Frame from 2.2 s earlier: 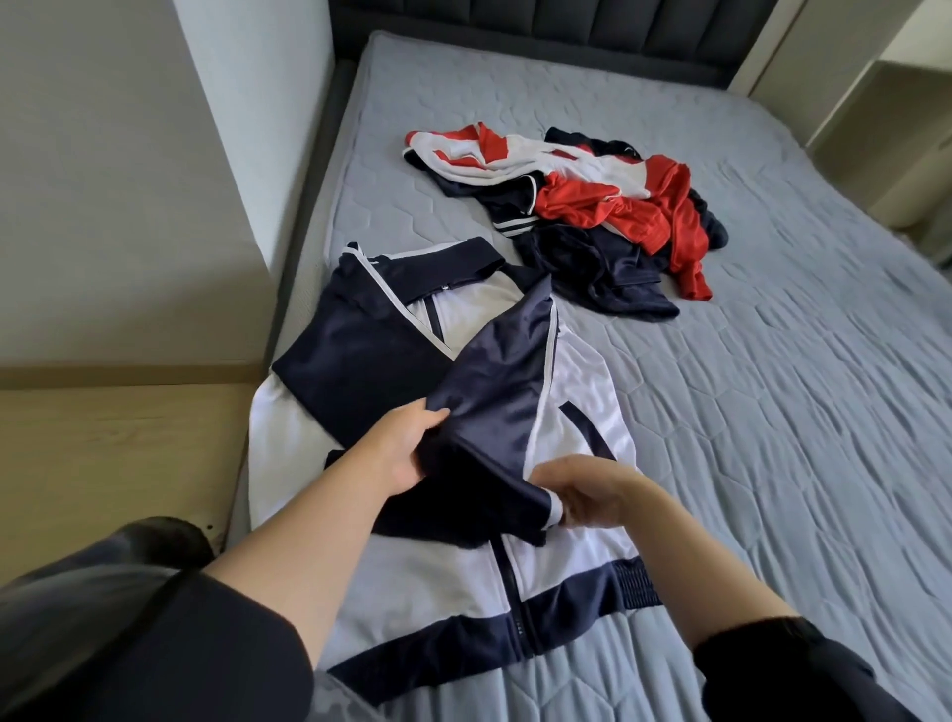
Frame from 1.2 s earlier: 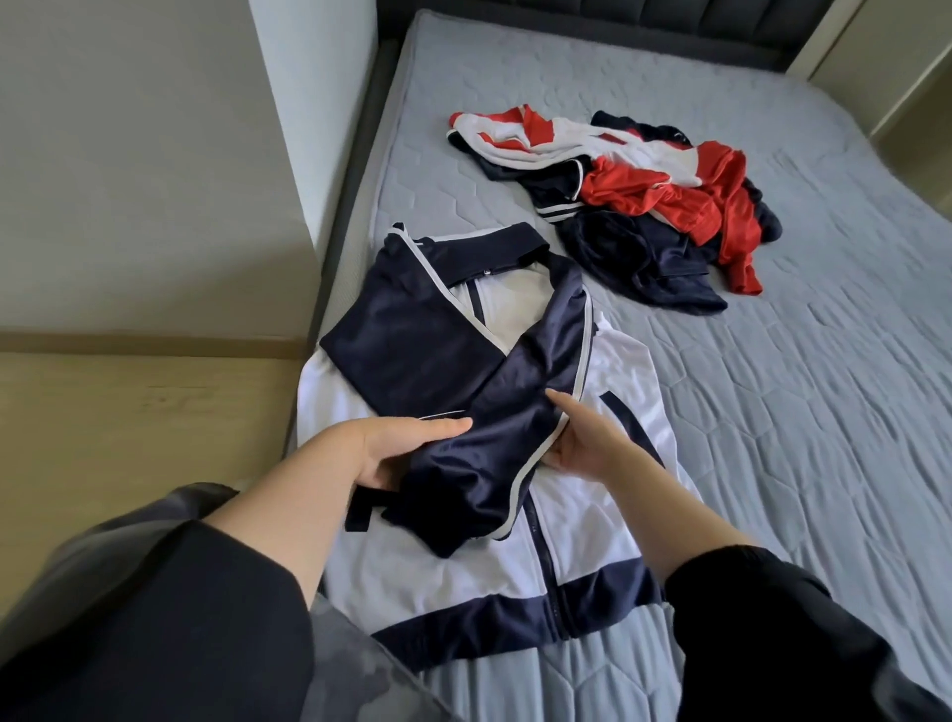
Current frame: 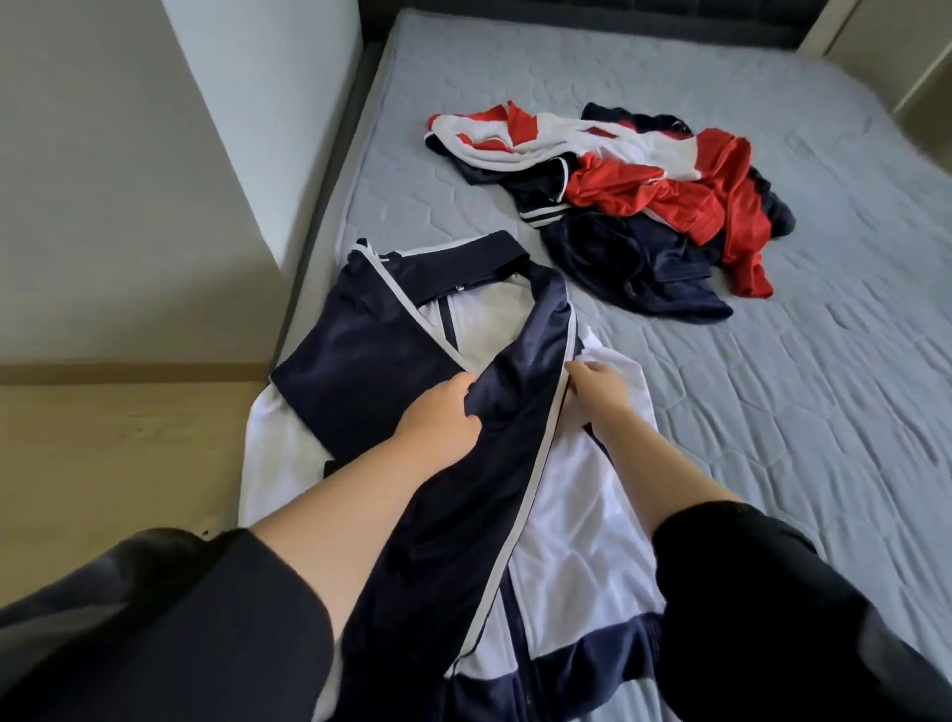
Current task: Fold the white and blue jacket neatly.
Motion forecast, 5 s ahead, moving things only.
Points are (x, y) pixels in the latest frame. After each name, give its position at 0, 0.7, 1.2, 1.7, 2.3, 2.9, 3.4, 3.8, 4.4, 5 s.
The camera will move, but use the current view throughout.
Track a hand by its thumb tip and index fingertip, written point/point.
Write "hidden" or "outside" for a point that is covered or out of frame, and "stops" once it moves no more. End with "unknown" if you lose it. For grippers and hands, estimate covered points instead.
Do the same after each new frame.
white and navy blue jacket: (461, 476) (456, 435) (442, 458) (444, 455) (446, 469) (446, 481) stops
left hand: (469, 412)/(475, 374) (469, 353)/(478, 356) (542, 448)/(496, 418) (433, 428)/(445, 411) (388, 441)/(402, 414) (368, 459)/(387, 451) (376, 489)/(386, 477) (416, 520)/(418, 511) (430, 466)/(432, 479) (396, 479)/(394, 488)
right hand: (571, 370)/(565, 384) (557, 363)/(549, 366) (546, 356)/(537, 370) (542, 375)/(525, 382) (553, 389)/(546, 411) (511, 420)/(502, 427) (505, 442)/(503, 451) (521, 440)/(507, 454) (496, 468)/(487, 464) (527, 494)/(523, 510)

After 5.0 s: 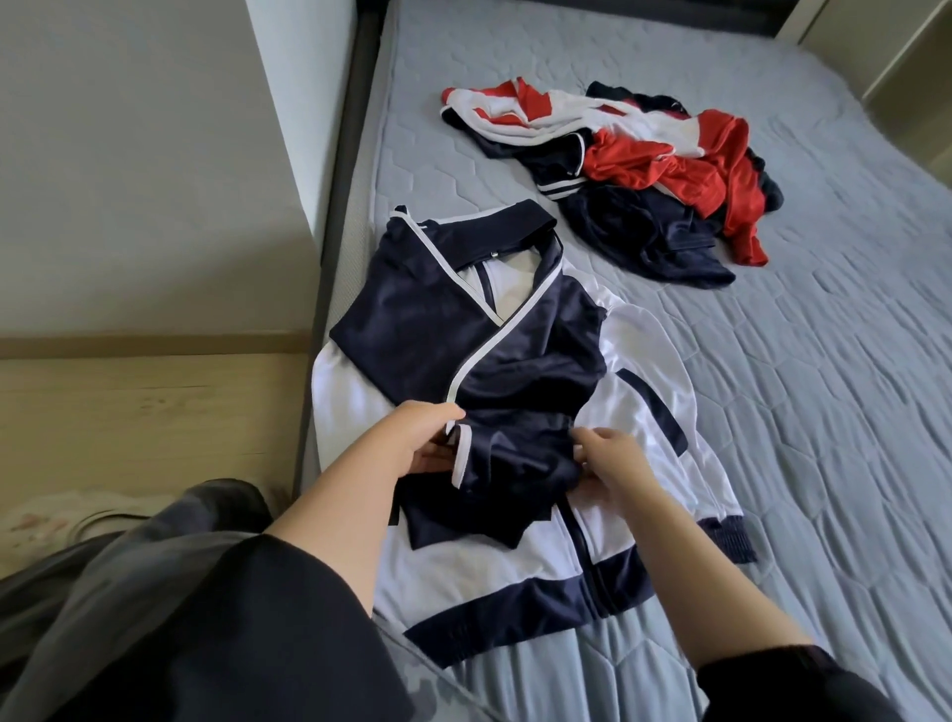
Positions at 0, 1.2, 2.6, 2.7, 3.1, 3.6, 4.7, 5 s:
white and navy blue jacket: (506, 424) (488, 407) (516, 380) (512, 379) (507, 372) (494, 391) (510, 429) (511, 424)
left hand: (460, 422)/(460, 429) (475, 324)/(482, 329) (580, 242)/(566, 231) (570, 231)/(561, 234) (528, 207)/(517, 220) (558, 308)/(555, 275) (498, 429)/(514, 429) (505, 397)/(480, 417)
right hand: (573, 434)/(569, 449) (646, 270)/(650, 271) (615, 299)/(611, 304) (617, 297)/(609, 300) (621, 297)/(605, 305) (601, 299)/(608, 300) (571, 509)/(557, 435) (605, 451)/(594, 482)

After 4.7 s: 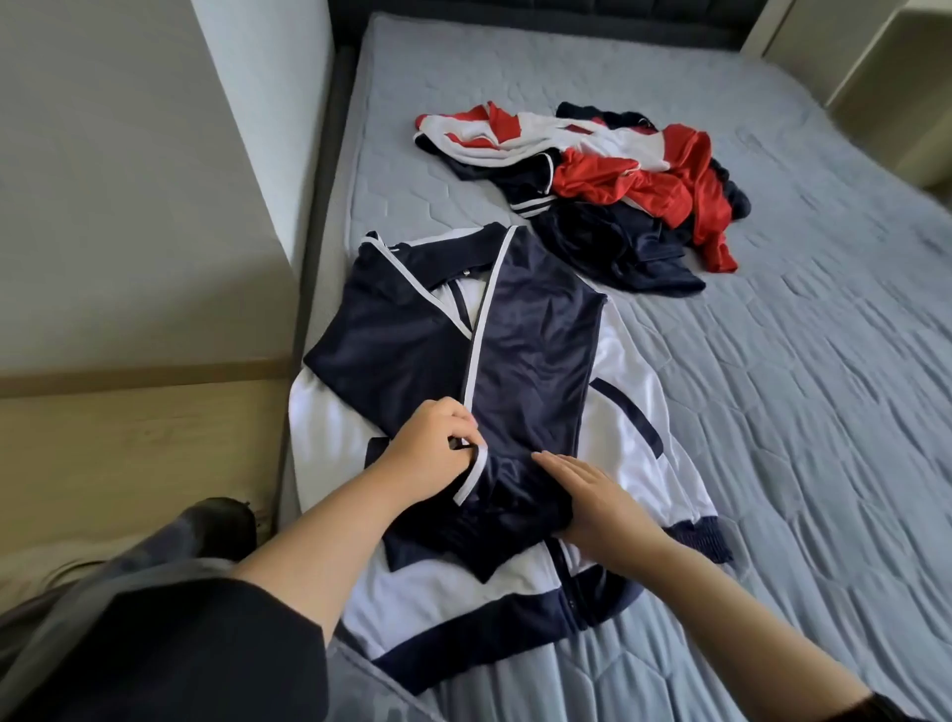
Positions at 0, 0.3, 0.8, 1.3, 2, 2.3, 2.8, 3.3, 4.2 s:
left hand: (471, 447)/(486, 447) (477, 415)/(450, 436) (486, 418)/(459, 450) (483, 409)/(452, 431) (495, 427)/(505, 413) (482, 422)/(484, 412) (487, 426)/(481, 416) (471, 423)/(471, 437) (438, 368)/(429, 334)
right hand: (548, 523)/(531, 450) (579, 464)/(570, 495) (532, 474)/(519, 440) (532, 451)/(528, 452) (665, 411)/(656, 414) (644, 431)/(636, 440) (660, 448)/(672, 440) (572, 428)/(598, 395) (507, 373)/(527, 344)

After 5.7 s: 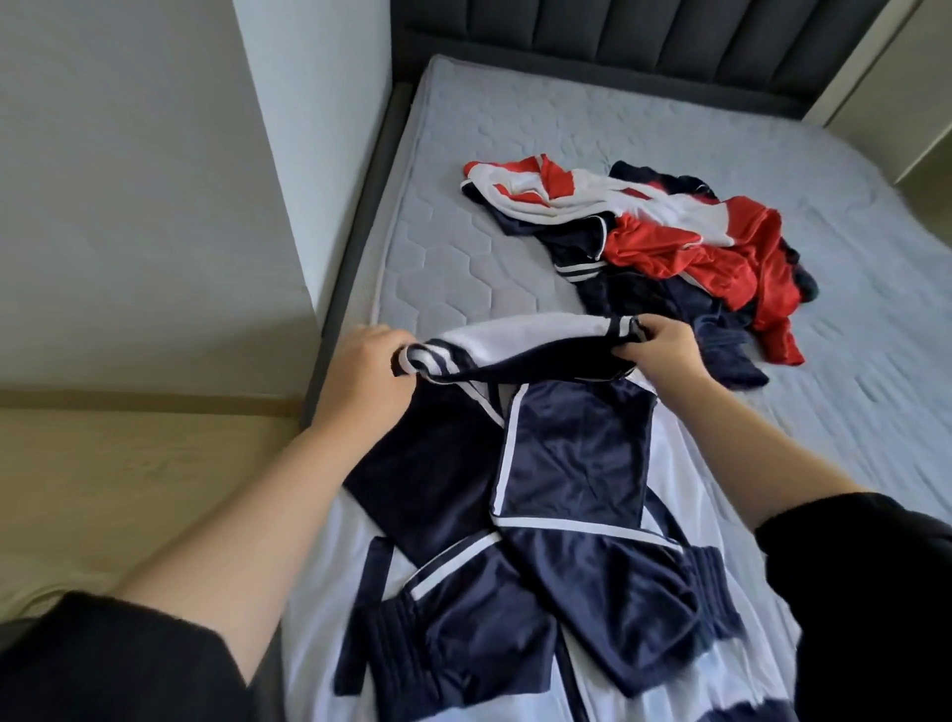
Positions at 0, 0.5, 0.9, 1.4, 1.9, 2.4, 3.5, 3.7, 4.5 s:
white and navy blue jacket: (521, 529) (517, 565) (509, 565) (509, 569) (506, 562) (496, 552) (511, 547) (505, 544) (502, 503)
left hand: (399, 365)/(418, 352) (384, 467)/(359, 459) (406, 468)/(396, 470) (430, 512)/(396, 500) (459, 435)/(459, 392) (427, 451)/(408, 416) (393, 446)/(386, 419) (375, 420)/(374, 401) (388, 511)/(400, 514)
right hand: (613, 355)/(611, 336) (641, 439)/(631, 446) (638, 436)/(637, 455) (629, 444)/(626, 429) (524, 432)/(521, 391) (600, 419)/(619, 390) (544, 409)/(529, 378) (570, 380)/(563, 386) (654, 495)/(647, 484)

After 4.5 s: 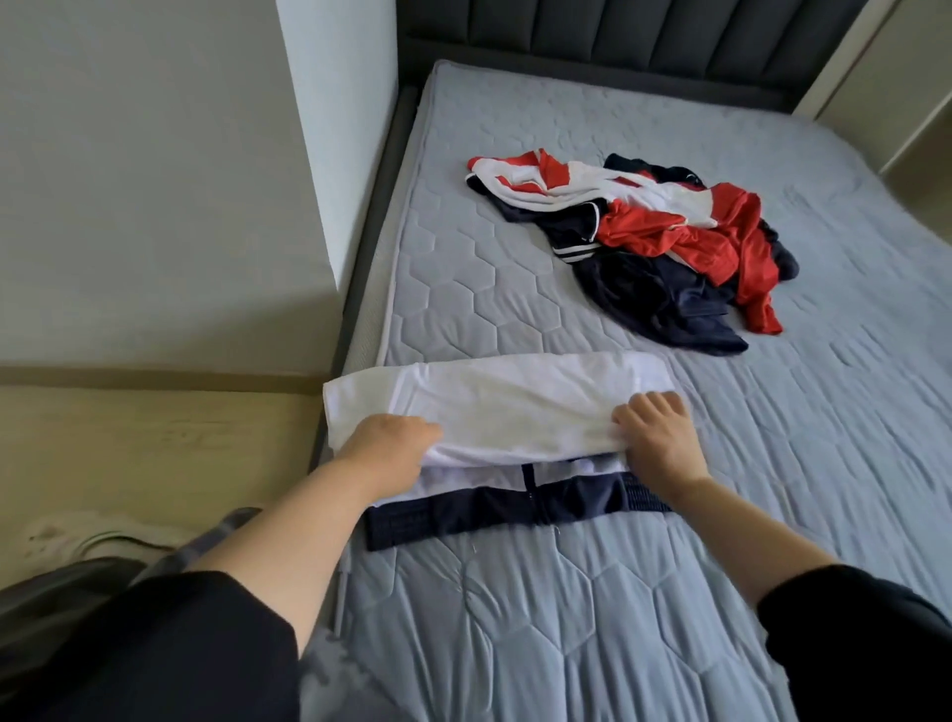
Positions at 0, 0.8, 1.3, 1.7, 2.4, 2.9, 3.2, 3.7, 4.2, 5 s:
white and navy blue jacket: (506, 439) (508, 445) (504, 449) (500, 480) (499, 484) (495, 485) (492, 486) (510, 488) (522, 489) (532, 488)
left hand: (409, 446)/(419, 447) (439, 527)/(435, 489) (398, 485)/(411, 474) (487, 437)/(490, 408) (483, 473)/(477, 421) (485, 553)/(517, 558) (523, 566)/(532, 538) (433, 464)/(427, 417) (380, 419)/(338, 421) (388, 461)/(374, 447)
right hand: (637, 432)/(630, 422) (647, 524)/(632, 486) (589, 497)/(571, 481) (547, 457)/(547, 432) (598, 474)/(624, 445) (680, 591)/(669, 562) (685, 611)/(676, 587) (470, 434)/(487, 400) (470, 439)/(485, 410) (498, 432)/(495, 412)

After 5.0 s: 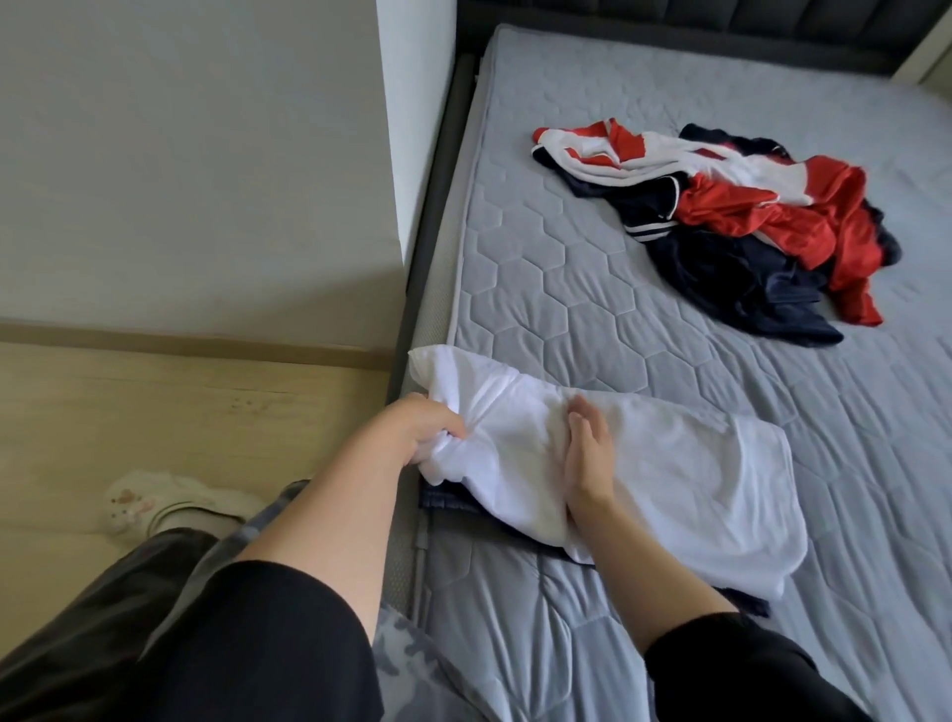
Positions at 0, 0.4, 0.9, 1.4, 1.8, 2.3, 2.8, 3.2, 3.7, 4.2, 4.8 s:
white and navy blue jacket: (610, 476) (608, 461) (647, 484) (651, 483) (648, 482) (629, 459) (586, 196) (594, 433) (600, 440) (602, 444) (609, 450)
left hand: (464, 440)/(446, 426) (494, 361)/(488, 369) (619, 481)/(635, 441) (570, 468)/(595, 450) (567, 508)/(625, 502) (533, 393)/(577, 421) (464, 254)/(504, 258) (548, 457)/(539, 419) (445, 409)/(418, 392) (471, 419)/(415, 395) (481, 397)/(455, 400)
right hand: (574, 417)/(569, 397) (548, 376)/(532, 395) (602, 333)/(591, 374) (625, 390)/(630, 415) (591, 432)/(611, 429) (583, 386)/(583, 378) (620, 138)/(600, 127) (755, 439)/(752, 441) (608, 414)/(621, 374) (612, 428)/(626, 391) (586, 393)/(592, 376)

